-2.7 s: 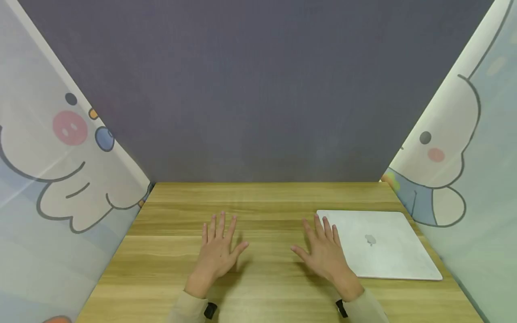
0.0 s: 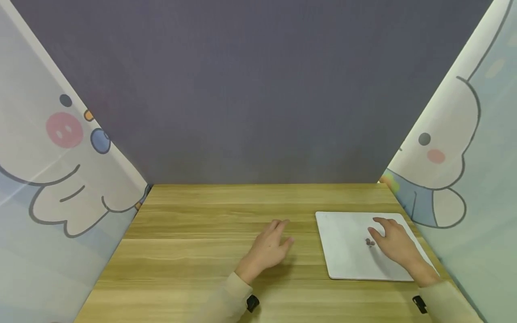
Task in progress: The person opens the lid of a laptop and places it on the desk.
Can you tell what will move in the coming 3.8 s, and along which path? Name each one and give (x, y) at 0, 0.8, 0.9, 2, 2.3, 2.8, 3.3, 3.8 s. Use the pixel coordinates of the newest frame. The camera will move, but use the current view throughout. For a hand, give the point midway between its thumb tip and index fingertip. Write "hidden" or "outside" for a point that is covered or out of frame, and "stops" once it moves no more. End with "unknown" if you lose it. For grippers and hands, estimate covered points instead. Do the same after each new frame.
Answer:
left hand: (292, 233) (307, 233) (308, 233) (320, 241) (324, 243) (331, 246) (335, 245) (328, 240)
right hand: (377, 227) (399, 230) (400, 231) (411, 236) (416, 239) stops

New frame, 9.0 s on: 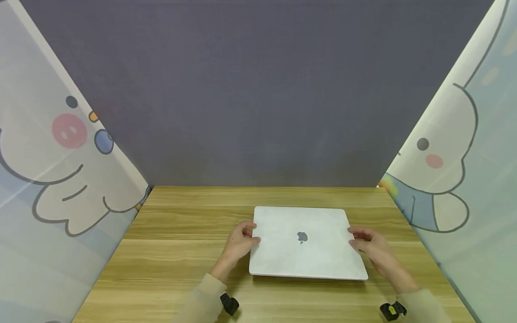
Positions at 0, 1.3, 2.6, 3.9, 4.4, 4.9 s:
silver laptop: (304, 241) (283, 245) (278, 248) stops
left hand: (257, 238) (237, 245) (233, 248) (237, 252) stops
right hand: (353, 240) (330, 245) (323, 247) (326, 252) stops

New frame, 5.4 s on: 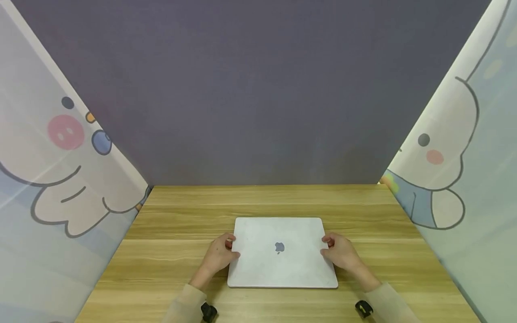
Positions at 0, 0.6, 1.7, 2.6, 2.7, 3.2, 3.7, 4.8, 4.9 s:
left hand: (234, 252) (234, 259) (234, 264) (236, 271) (236, 271) unknown
right hand: (325, 252) (325, 255) (324, 256) (295, 275) (293, 279) (286, 287) stops

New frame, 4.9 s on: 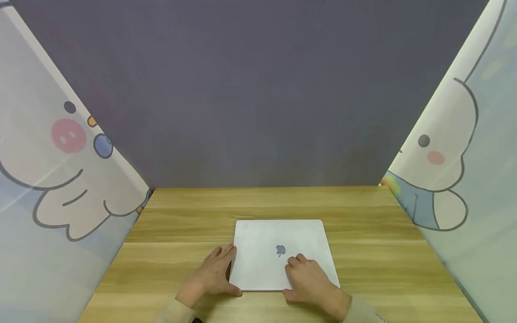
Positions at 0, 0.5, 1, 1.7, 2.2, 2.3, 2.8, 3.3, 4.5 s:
right hand: (290, 291) (289, 290) (290, 291) (292, 289) (293, 285) (293, 284) (292, 276) (293, 262) (299, 242)

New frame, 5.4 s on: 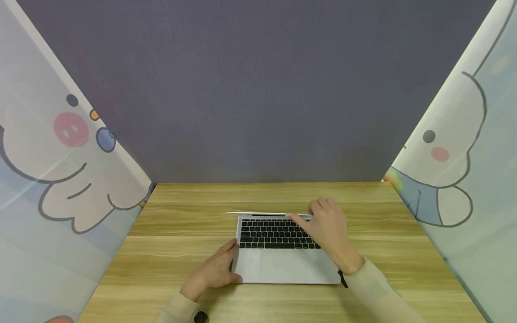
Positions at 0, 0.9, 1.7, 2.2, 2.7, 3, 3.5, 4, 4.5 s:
silver laptop: (284, 245) (285, 239) (284, 234) (284, 231) (283, 229) stops
right hand: (301, 221) (301, 207) (302, 189) (300, 181) (300, 177) (298, 173) (297, 170) (297, 169) (300, 166)

